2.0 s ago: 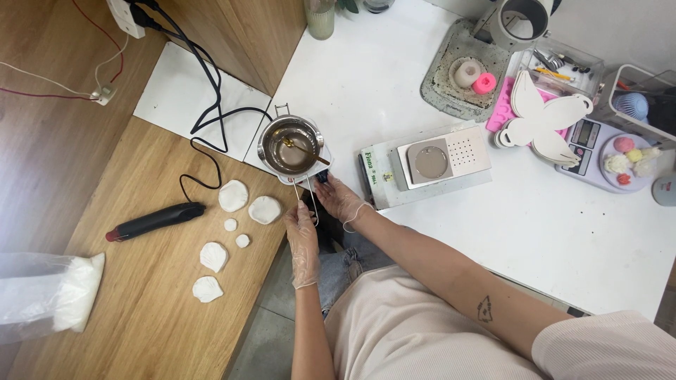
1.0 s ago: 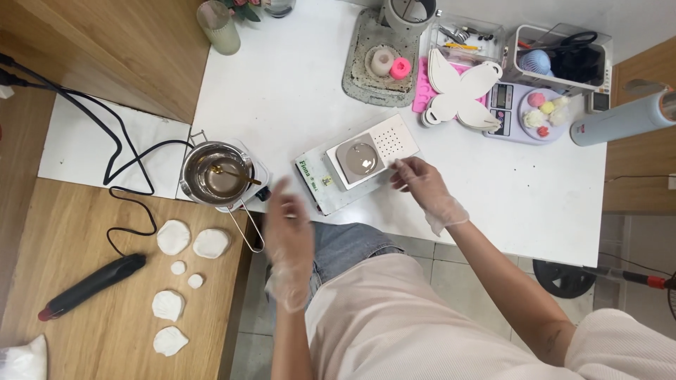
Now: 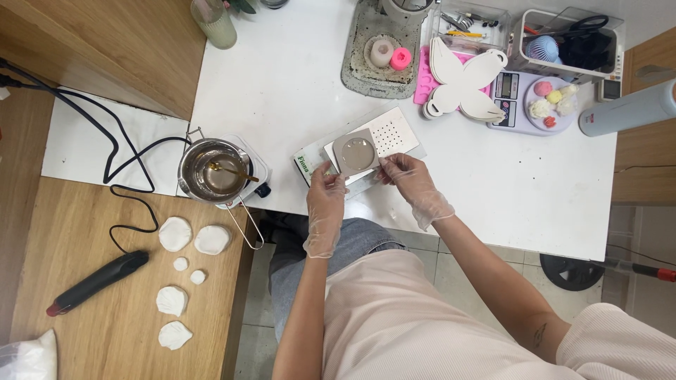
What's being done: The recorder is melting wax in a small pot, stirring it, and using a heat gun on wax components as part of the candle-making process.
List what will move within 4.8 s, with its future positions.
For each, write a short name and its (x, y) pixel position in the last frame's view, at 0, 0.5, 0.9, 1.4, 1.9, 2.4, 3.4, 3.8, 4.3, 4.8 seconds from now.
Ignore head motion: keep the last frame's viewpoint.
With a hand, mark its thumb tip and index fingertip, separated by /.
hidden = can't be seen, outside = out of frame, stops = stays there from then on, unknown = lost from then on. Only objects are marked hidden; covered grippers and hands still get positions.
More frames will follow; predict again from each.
round pink silicone mold: (400, 59) (400, 59) (400, 59) (400, 59) (400, 59) (400, 59) (396, 54) (427, 50) (356, 160) (352, 156)
square grey mold: (356, 153) (356, 152) (357, 153) (359, 154) (361, 152) (383, 143) (389, 132) stops
left hand: (342, 177)/(330, 163) (342, 180)/(329, 163) (340, 179)/(328, 162) (333, 173)/(333, 162) (338, 170)/(337, 159) (363, 155)/(361, 146) (298, 232)/(304, 222) (258, 269)/(264, 258) (250, 236)/(245, 225) (247, 238)/(242, 226)
right hand: (384, 161)/(379, 166) (382, 159)/(381, 164) (383, 157)/(384, 162) (385, 140)/(382, 140) (383, 136)/(380, 139) (408, 123)/(404, 129) (383, 67)/(393, 37) (411, 61)/(423, 49) (348, 179)/(332, 157) (343, 182)/(320, 158)

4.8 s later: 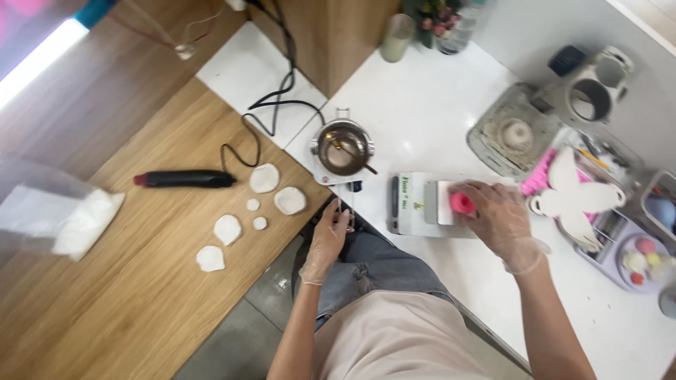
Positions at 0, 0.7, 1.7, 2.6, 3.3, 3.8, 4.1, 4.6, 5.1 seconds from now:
black heat gun with red tip: (185, 179) (185, 176) (420, 177) (547, 178) (537, 182) (533, 182) stops
round pink silicone mold: (462, 203) (441, 195) (465, 200) stops
left hand: (343, 215)/(340, 202) (196, 184)/(192, 159) (420, 217)/(394, 177) (481, 140)/(495, 109) (479, 145)/(491, 120) stops
right hand: (464, 219)/(458, 188) (432, 203)/(424, 177) (392, 203)/(399, 148) (578, 164)/(570, 144) (567, 174)/(560, 152) (559, 175)/(554, 154) (560, 177)/(553, 155) (557, 180)/(550, 156) (552, 178)/(550, 156)

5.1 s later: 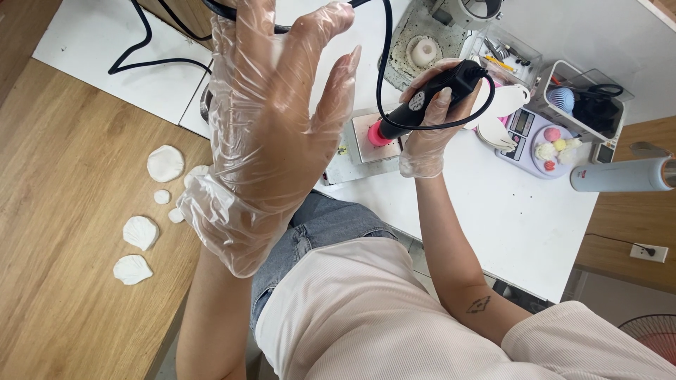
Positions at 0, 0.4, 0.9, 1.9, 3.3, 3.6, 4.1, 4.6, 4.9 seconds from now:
black heat gun with red tip: (427, 100) (426, 101) (427, 102) (428, 102) (469, 99) stops
left hand: (341, 67)/(336, 26) (346, 63)/(335, 33) (345, 68)/(332, 35) (351, 66)/(340, 31) (353, 89)/(346, 71) (353, 84)/(350, 72) (350, 92)/(346, 79) stops
right hand: (446, 88)/(442, 66) (442, 94)/(438, 69) (446, 93)/(442, 69) (441, 96)/(441, 70) (484, 85)/(471, 66) (476, 86)/(462, 68) (472, 89)/(459, 71) stops

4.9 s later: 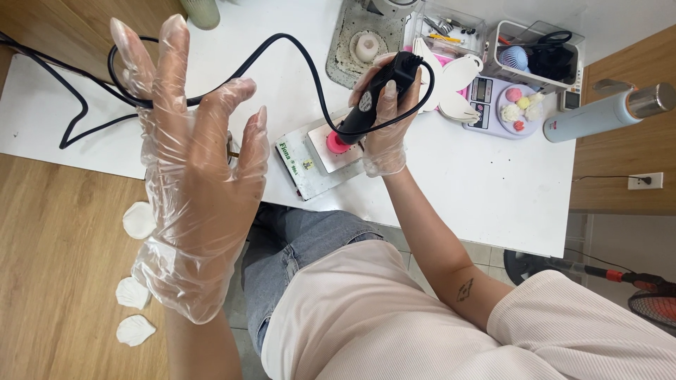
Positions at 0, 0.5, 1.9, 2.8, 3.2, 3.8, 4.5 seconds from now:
small steel melting pot: (230, 149) (230, 149) (230, 149) (230, 149) (230, 149) (207, 157) (259, 152)
gold stirring spoon: (233, 154) (233, 154) (233, 154) (233, 154) (233, 154) (233, 154) (277, 147)
black heat gun with red tip: (376, 99) (373, 99) (113, 247) (53, 251) (87, 271) stops
left hand: (258, 118)/(247, 105) (257, 117)/(247, 104) (129, 243)/(48, 226) (67, 264)/(29, 256) (208, 218)/(241, 205) (222, 197)/(250, 211) (269, 214)/(291, 235)
right hand: (390, 82)/(380, 63) (387, 81)/(377, 63) (119, 294)/(73, 225) (274, 228)/(257, 210) (277, 228)/(263, 217) (287, 196)/(279, 184) (311, 155)/(311, 160)

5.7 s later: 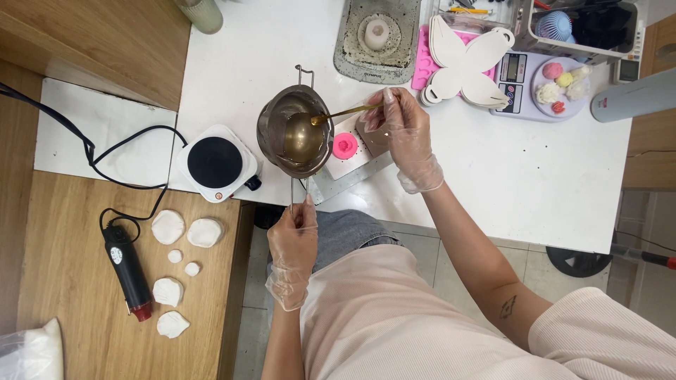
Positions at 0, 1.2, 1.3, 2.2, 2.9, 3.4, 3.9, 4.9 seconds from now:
small steel melting pot: (296, 131) (310, 132) (310, 131) (311, 130) (308, 129) (289, 128) (258, 140) (199, 178)
gold stirring spoon: (344, 112) (350, 119) (350, 119) (351, 119) (349, 119) (336, 116) (309, 112) (261, 150)
left hand: (311, 200)/(309, 218) (317, 200)/(312, 213) (317, 200)/(312, 213) (317, 201)/(313, 211) (316, 198)/(312, 212) (305, 195)/(312, 216) (282, 201)/(288, 223) (235, 217)/(245, 234)
right hand: (388, 94)/(371, 103) (387, 103)/(374, 111) (387, 103)/(373, 111) (388, 103)/(373, 112) (385, 103)/(371, 112) (365, 108)/(352, 109) (334, 117)/(319, 111) (271, 173)/(261, 164)

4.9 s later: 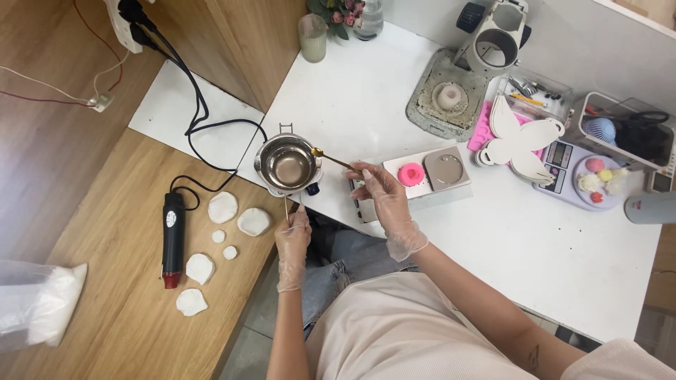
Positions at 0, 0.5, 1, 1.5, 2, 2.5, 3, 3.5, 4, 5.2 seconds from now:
small steel melting pot: (287, 165) (284, 154) (277, 152) (281, 156) (282, 153) (286, 153) (281, 157) (277, 160) (280, 161) (284, 162)
gold stirring spoon: (336, 160) (321, 175) (315, 179) (301, 162) (289, 145) (297, 143) (302, 164) (302, 170) (298, 163) (298, 173)
left hand: (301, 208)/(305, 226) (298, 195)/(305, 211) (294, 197)/(300, 199) (295, 203)/(302, 204) (301, 202)/(309, 200) (304, 200)/(311, 198) (306, 196)/(315, 202) (304, 195)/(315, 203) (311, 193)/(321, 202) (325, 184)/(335, 192)
right hand: (366, 173)/(355, 165) (348, 188)/(338, 183) (341, 187)/(330, 184) (324, 163)/(321, 168) (307, 140)/(302, 145) (321, 140)/(313, 138) (329, 175)/(322, 166) (327, 181)/(313, 167) (321, 165)/(320, 163) (319, 173)/(312, 168)

